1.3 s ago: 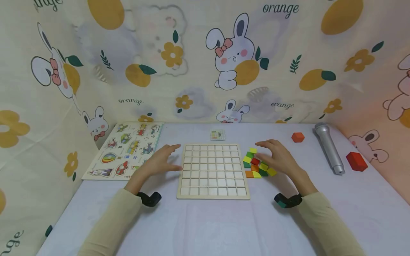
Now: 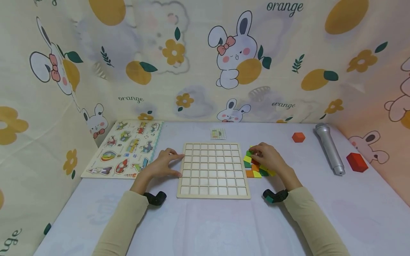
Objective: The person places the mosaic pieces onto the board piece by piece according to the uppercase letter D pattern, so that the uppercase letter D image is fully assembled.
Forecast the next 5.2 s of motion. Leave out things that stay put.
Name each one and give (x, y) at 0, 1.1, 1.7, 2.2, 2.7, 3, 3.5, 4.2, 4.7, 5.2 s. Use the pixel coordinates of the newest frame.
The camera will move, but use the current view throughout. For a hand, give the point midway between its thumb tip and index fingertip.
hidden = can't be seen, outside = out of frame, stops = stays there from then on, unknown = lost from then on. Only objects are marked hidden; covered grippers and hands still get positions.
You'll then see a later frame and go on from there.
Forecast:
light green square tile: (249, 154) (217, 146) (197, 152) stops
light green square tile: hidden (266, 162) (266, 162) (266, 162) (266, 162) (266, 162) (266, 162) (265, 161) (266, 158) (239, 151)
right hand: (253, 154) (221, 146) (200, 151) (200, 152) (216, 147) (236, 150) (264, 155) (269, 161) (269, 158) (242, 151)

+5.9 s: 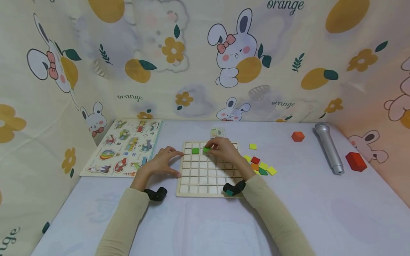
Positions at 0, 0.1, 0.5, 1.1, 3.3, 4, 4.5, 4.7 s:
yellow square tile: (252, 146) (252, 146) (252, 146) (252, 146) (249, 147) (214, 148) (210, 151) (211, 151)
right hand: (210, 150) (208, 150) (207, 152) (207, 151) (252, 147) (219, 148) (215, 152) (215, 151)

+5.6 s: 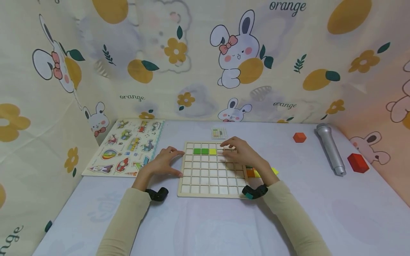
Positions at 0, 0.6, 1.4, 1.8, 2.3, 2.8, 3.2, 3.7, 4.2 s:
dark green quarter-circle tile: (248, 165) (248, 165) (247, 163) (249, 162) (239, 154) (223, 156) (220, 159) stops
right hand: (226, 150) (252, 158) (249, 164) (250, 162) (241, 155) (226, 157) (222, 159) (223, 159) (230, 156)

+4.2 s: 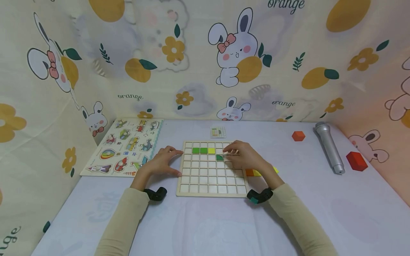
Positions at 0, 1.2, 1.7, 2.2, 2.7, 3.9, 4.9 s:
red square tile: hidden (260, 156) (249, 154) (225, 157) (220, 164) stops
right hand: (229, 155) (260, 158) (251, 155) (228, 158) (224, 165) (245, 156) (265, 170)

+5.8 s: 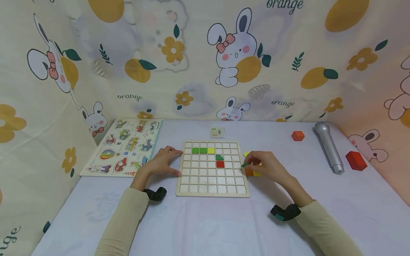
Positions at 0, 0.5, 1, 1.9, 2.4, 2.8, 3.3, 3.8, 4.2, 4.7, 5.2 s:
dark green quarter-circle tile: (245, 165) (221, 172) stops
yellow quarter-circle tile: (257, 174) (257, 174) (257, 174) (257, 174) (257, 174) (257, 174) (255, 171) (255, 171) (256, 171) (232, 170) (212, 180)
right hand: (249, 167) (226, 173) (225, 175) (224, 173) (240, 162) (255, 165) (257, 172) (258, 172) (258, 172) (236, 172) (216, 182)

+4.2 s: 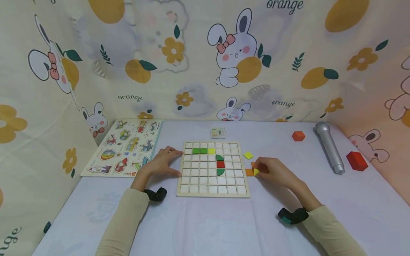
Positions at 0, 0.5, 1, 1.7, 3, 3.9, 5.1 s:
yellow quarter-circle tile: (256, 171) (232, 171) (212, 181) stops
orange square tile: (249, 173) (249, 173) (249, 173) (249, 173) hidden (251, 171) (202, 180)
right hand: (259, 172) (236, 172) (217, 182) (217, 184) (241, 167) (253, 172) (206, 181)

